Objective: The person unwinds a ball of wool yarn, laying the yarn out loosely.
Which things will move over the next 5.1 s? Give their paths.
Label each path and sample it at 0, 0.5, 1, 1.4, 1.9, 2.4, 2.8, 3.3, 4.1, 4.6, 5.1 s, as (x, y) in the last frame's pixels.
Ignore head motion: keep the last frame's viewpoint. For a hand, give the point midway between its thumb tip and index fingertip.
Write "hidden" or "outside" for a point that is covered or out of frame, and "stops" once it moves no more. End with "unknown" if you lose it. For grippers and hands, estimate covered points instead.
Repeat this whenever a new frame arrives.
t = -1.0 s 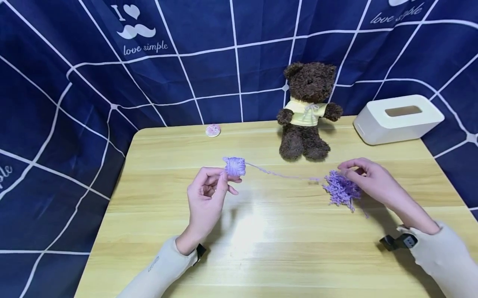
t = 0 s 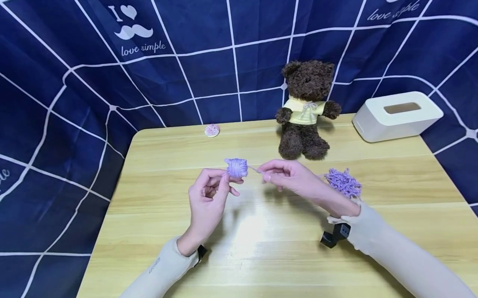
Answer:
purple wool yarn ball: (237, 168) (240, 171) (232, 169) (230, 169) (228, 168) (229, 168) (229, 167) (236, 166) (232, 166) (226, 166) (224, 166)
left hand: (236, 176) (238, 180) (230, 178) (228, 178) (225, 176) (226, 177) (226, 177) (233, 174) (229, 175) (224, 174) (222, 174)
right hand: (270, 173) (312, 148) (367, 128) (414, 124) (468, 123) (384, 140) (344, 154) (286, 167) (309, 152) (371, 128) (434, 114)

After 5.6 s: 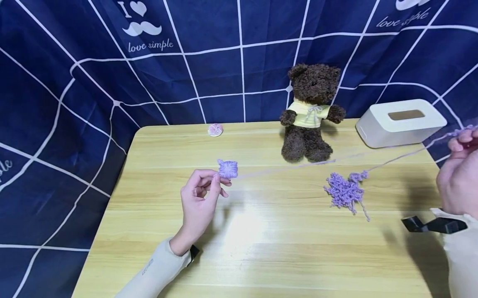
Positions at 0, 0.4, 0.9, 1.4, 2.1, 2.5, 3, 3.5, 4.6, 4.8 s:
purple wool yarn ball: (229, 169) (228, 169) (233, 169) (236, 170) (237, 170) (235, 172) (233, 172) (236, 177) (225, 173) (225, 174)
right hand: outside (465, 128) (354, 165) (327, 157) (262, 174) (302, 156) (363, 141) (398, 138) outside (477, 158)

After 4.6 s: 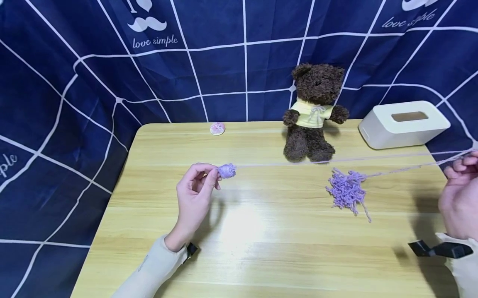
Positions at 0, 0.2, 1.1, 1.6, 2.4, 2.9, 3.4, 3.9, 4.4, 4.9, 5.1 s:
purple wool yarn ball: (227, 171) (227, 171) (237, 175) (245, 176) (248, 179) (247, 172) (239, 172) stops
left hand: (223, 171) (223, 172) (233, 171) (243, 173) (250, 175) (244, 172) (237, 171) (233, 171) stops
right hand: outside outside (314, 164) (264, 179) (261, 181) (279, 176) (329, 159) (361, 148) (378, 147) (349, 160) (341, 159)

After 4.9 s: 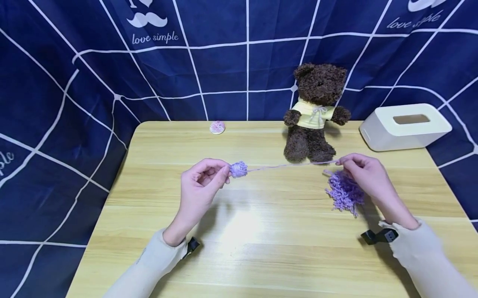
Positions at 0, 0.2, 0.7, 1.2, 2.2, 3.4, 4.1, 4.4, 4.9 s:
right hand: (350, 162) (342, 161) (316, 161) (273, 174) (332, 164) (346, 164) (268, 178) (270, 184) (301, 172)

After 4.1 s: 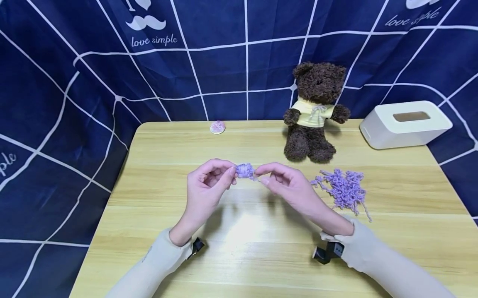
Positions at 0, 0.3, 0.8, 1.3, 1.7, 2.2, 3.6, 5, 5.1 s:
right hand: (268, 176) (269, 183) (301, 170) (354, 155) (388, 152) (395, 156) (271, 182) (384, 154) (392, 153)

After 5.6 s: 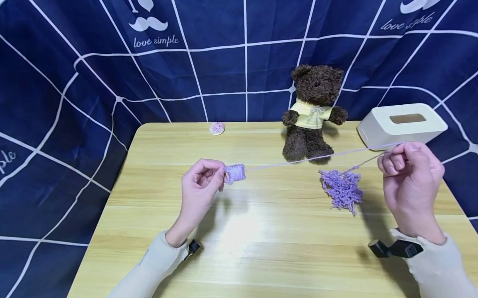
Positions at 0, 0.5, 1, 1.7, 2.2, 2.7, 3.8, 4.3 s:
purple wool yarn ball: (235, 173) (233, 172) (236, 169) (228, 165) (232, 165) (237, 165) (244, 173) (250, 168)
left hand: (230, 172) (230, 172) (233, 171) (222, 163) (225, 162) (231, 163) (243, 165) (249, 162)
right hand: (410, 151) (424, 152) (427, 153) (476, 147) (425, 154) (345, 167) (256, 175) (262, 171)

